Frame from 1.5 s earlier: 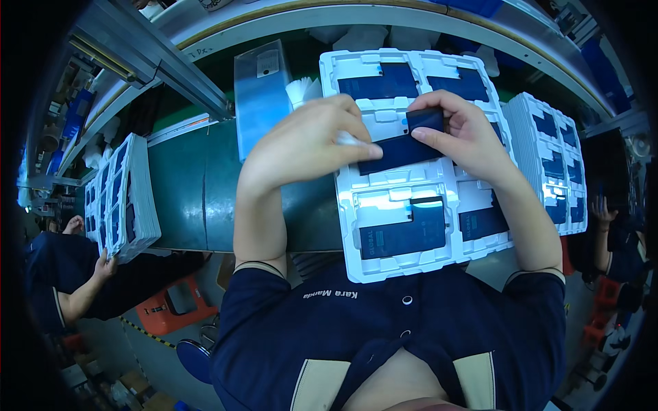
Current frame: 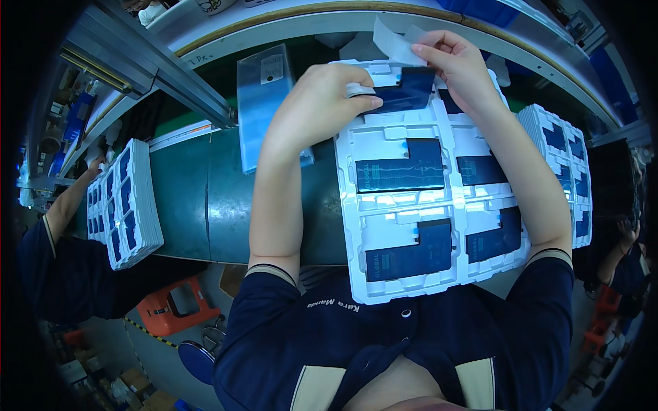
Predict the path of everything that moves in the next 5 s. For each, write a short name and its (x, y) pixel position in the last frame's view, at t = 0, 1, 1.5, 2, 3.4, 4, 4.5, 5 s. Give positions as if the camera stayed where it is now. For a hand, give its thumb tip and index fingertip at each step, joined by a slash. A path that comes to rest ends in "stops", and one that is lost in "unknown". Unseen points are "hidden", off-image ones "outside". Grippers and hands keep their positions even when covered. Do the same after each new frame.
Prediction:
black L-shaped battery: (399, 95) (389, 131) (394, 92) (398, 100) stops
black L-shaped battery: (450, 102) (450, 102) hidden hidden (481, 128) (481, 163) (476, 158) (470, 98)
stack of white foam sheets: (359, 90) (330, 106) (346, 82) (350, 77) (439, 97) (442, 118) (439, 117) (437, 89)
thin white foam sheet: (399, 43) (377, 85) hidden hidden hidden hidden hidden hidden
thin white foam sheet: hidden hidden hidden hidden (478, 77) (462, 94) (456, 95) hidden
left hand: (376, 107)/(364, 97) (356, 125)/(353, 120) (372, 95)/(363, 81) (346, 39)/(341, 8) (453, 126)/(446, 110) (454, 153)/(445, 136) (453, 144)/(443, 130) (450, 105)/(443, 83)
right hand: (416, 49)/(417, 45) (404, 94)/(403, 83) (414, 73)/(411, 64) (410, 72)/(394, 49) (487, 76)/(486, 65) (478, 90)/(478, 79) (474, 98)/(471, 81) (490, 78)/(482, 69)

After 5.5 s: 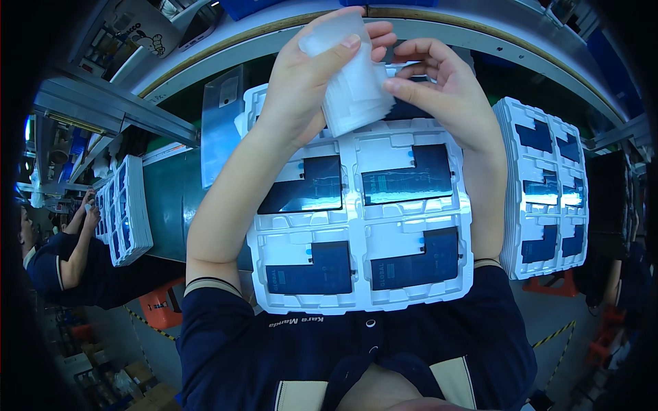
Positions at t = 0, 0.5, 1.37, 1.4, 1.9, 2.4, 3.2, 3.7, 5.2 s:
black L-shaped battery: (410, 182) (410, 182) (418, 222) (418, 223) (422, 251) (423, 192) (422, 175) (412, 177) (412, 177)
black L-shaped battery: (417, 266) (417, 266) (417, 266) (417, 266) (417, 266) (417, 266) (417, 266) (417, 266) (412, 327)
stack of white foam sheets: (349, 74) (346, 84) (366, 274) (362, 288) (368, 251) (368, 203) (380, 172) (349, 241) (363, 336)
thin white foam sheet: hidden (388, 54) (423, 168) (423, 175) (406, 176) (396, 166) hidden hidden hidden
left hand: (360, 44)/(354, 11) (354, 28)/(358, 27) (373, 269)/(365, 255) (368, 282)/(360, 269) (379, 258)/(372, 245) (391, 214)/(388, 191) (398, 183)/(386, 163) (357, 215)/(373, 117) (369, 333)/(366, 325)
right hand: (385, 91)/(396, 50) (416, 61)/(414, 53) (474, 159)/(477, 149) (473, 167)/(475, 158) (436, 162)/(437, 156) (439, 155)/(437, 124) (431, 142)/(430, 134) (428, 205)/(430, 153) (439, 256)/(440, 242)

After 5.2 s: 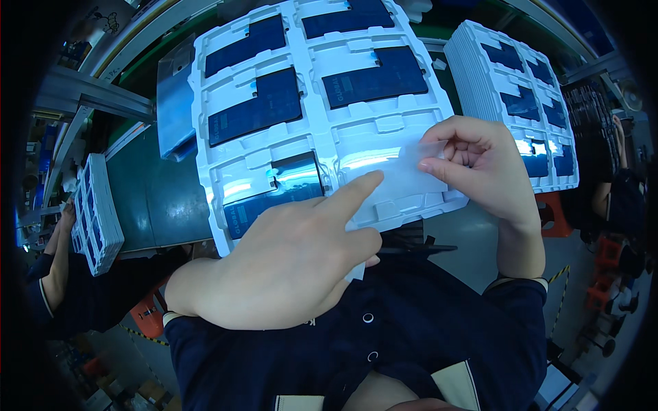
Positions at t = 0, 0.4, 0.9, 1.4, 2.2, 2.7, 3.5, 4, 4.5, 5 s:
black L-shaped battery: (413, 249) (424, 200) (424, 169) (406, 171) (406, 171) hidden hidden hidden hidden hidden
stack of white foam sheets: (355, 271) (341, 203) (365, 192) (275, 168) (137, 181) (173, 174) (187, 172) (167, 237) (232, 223) (207, 290)
white six-slot plastic tray: (531, 105) (531, 105) (532, 108) (537, 108) (532, 84) (395, 101) (324, 101) stops
black L-shaped battery: (534, 160) (534, 160) (531, 163) (536, 162) (560, 136) (393, 190) (270, 205) (270, 205) (270, 209) (260, 270)
black L-shaped battery: (520, 105) (520, 105) (520, 105) (523, 103) (532, 81) (337, 83) (228, 120) stops
black L-shaped battery: (502, 57) (502, 57) (502, 57) (504, 55) (405, 27) (291, 29) (237, 47) stops
black L-shaped battery: (541, 71) (541, 71) (540, 73) (542, 71) (477, 33) (389, 6) (329, 13) stops
black L-shaped battery: (555, 114) (555, 114) (555, 116) (558, 115) (510, 87) (431, 60) (330, 82) stops
black L-shaped battery: (562, 162) (562, 162) (564, 163) (569, 163) (538, 157) (492, 151) (388, 172) stops
thin white foam sheet: (399, 172) (407, 160) hidden hidden hidden hidden hidden hidden hidden hidden
thin white foam sheet: hidden hidden hidden hidden hidden hidden hidden (195, 227) (283, 127) (296, 163)
left hand: (361, 266)/(355, 255) (375, 208)/(365, 191) (377, 198)/(384, 162) (322, 151)/(329, 103) (162, 153)/(166, 137) (196, 154)/(191, 131) (194, 165)/(175, 125) (134, 220)/(132, 167) (249, 234)/(232, 197) (232, 283)/(217, 264)
right hand: (427, 163)/(424, 146) (458, 140)/(455, 101) (558, 178)/(565, 174) (576, 185)/(566, 174) (579, 169)/(573, 156) (482, 207)/(460, 163) (376, 270)/(354, 257) (215, 229)/(212, 201) (324, 136)/(324, 105) (303, 160)/(296, 137)

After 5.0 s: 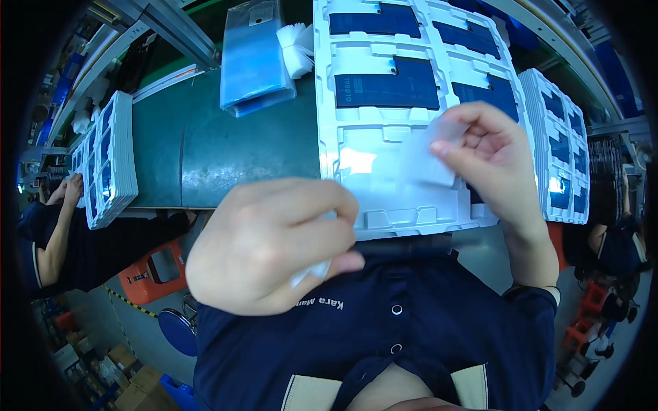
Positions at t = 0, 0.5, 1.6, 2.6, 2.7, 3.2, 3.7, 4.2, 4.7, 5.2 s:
stack of white foam sheets: (313, 269) (327, 254) (310, 76) (305, 148) (318, 139) (310, 130) (317, 77) (329, 35) outside (319, 14)
black L-shaped battery: (411, 248) (399, 249) (400, 187) stops
black L-shaped battery: (390, 88) (390, 88) (390, 88) (402, 168) (404, 161) (399, 156) (391, 84) (389, 91) stops
thin white foam sheet: (432, 152) (388, 175) hidden hidden hidden hidden hidden hidden hidden hidden
left hand: (351, 262)/(335, 238) (353, 253)/(332, 239) (331, 41)/(335, 19) (334, 160)/(324, 150) (343, 159)/(331, 148) (339, 151)/(327, 143) (350, 91)/(344, 77) (351, 79)/(357, 43) outside (342, 12)/(328, 5)
right hand: (441, 151)/(437, 129) (429, 178)/(417, 137) (389, 69)/(381, 54) (406, 74)/(396, 62) (408, 76)/(397, 63) (414, 81)/(399, 66) (429, 27)/(412, 29) (403, 86)/(391, 37) outside outside

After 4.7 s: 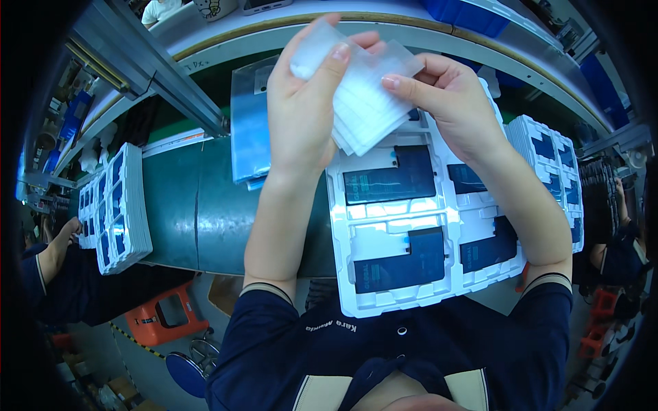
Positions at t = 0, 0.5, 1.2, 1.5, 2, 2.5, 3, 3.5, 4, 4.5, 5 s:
stack of white foam sheets: (352, 90) (324, 99) (290, 137) (312, 135) (313, 103) (339, 98) (367, 72) (431, 103) (423, 127) (425, 129) (425, 85)
black L-shaped battery: (413, 115) (377, 106) (361, 173) (372, 171) (371, 128) (385, 107) (391, 111) stops
black L-shaped battery: (462, 108) (462, 108) (462, 108) (462, 108) (462, 108) (462, 108) (462, 108) (467, 110) (478, 171) (474, 169) (472, 100)
thin white foam sheet: (389, 68) (397, 45) (369, 106) (374, 102) (364, 100) hidden hidden hidden hidden hidden hidden
thin white foam sheet: hidden hidden hidden hidden hidden hidden (404, 40) (462, 59) (460, 93) (451, 104) hidden
left hand: (337, 36)/(344, 21) (346, 99)/(332, 87) (323, 150)/(319, 143) (335, 155)/(331, 149) (342, 114)/(339, 117) (357, 102)/(352, 88) (370, 33)/outside (441, 120)/(420, 96) (437, 162)/(428, 143) (441, 162)/(427, 147) (447, 107)/(428, 98)
right hand: (391, 85)/(382, 82) (427, 55)/(425, 49) (397, 99)/(394, 86) (401, 101)/(399, 88) (402, 93)/(400, 70) (405, 88)/(405, 77) (411, 69)/(400, 52) (483, 73)/(484, 69) (474, 93)/(475, 88) (467, 106)/(468, 98) (485, 74)/(471, 79)

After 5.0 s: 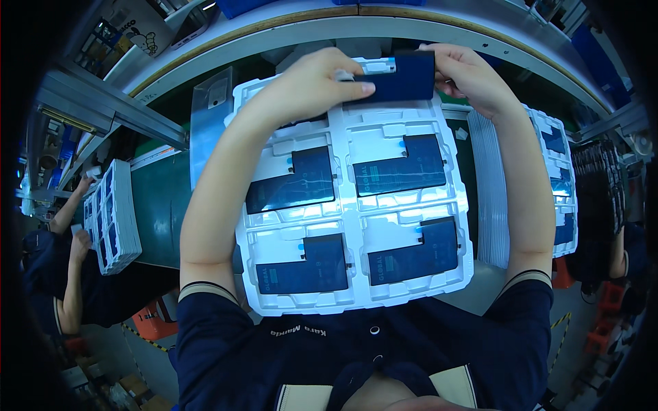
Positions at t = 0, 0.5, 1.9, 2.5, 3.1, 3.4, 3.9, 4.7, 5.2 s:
stack of white foam sheets: (344, 76) (334, 42) (379, 176) (349, 219) (355, 147) (367, 160) (367, 167) hidden hidden
black L-shaped battery: (396, 82) (387, 99) stops
black L-shaped battery: (402, 173) (402, 173) (419, 177) (404, 253) (407, 159) (406, 166) (394, 181) stops
thin white foam sheet: hidden hidden (434, 84) (398, 166) hidden hidden hidden hidden hidden
thin white foam sheet: hidden hidden hidden hidden hidden hidden (397, 163) (446, 181) (454, 175)
left hand: (369, 95)/(355, 88) (369, 57)/(375, 43) (387, 190)/(374, 167) (363, 235)/(365, 222) (382, 167)/(374, 157) (384, 169)/(377, 152) (382, 139)/(385, 61) (391, 284)/(377, 251) (396, 282)/(399, 238)
right hand: (421, 50)/(411, 59) (411, 61)/(411, 49) (467, 84)/(465, 72) (416, 156)/(415, 143) (446, 110)/(437, 101) (430, 147)/(428, 132) (408, 166)/(399, 136) (478, 183)/(473, 166) (490, 173)/(481, 153)

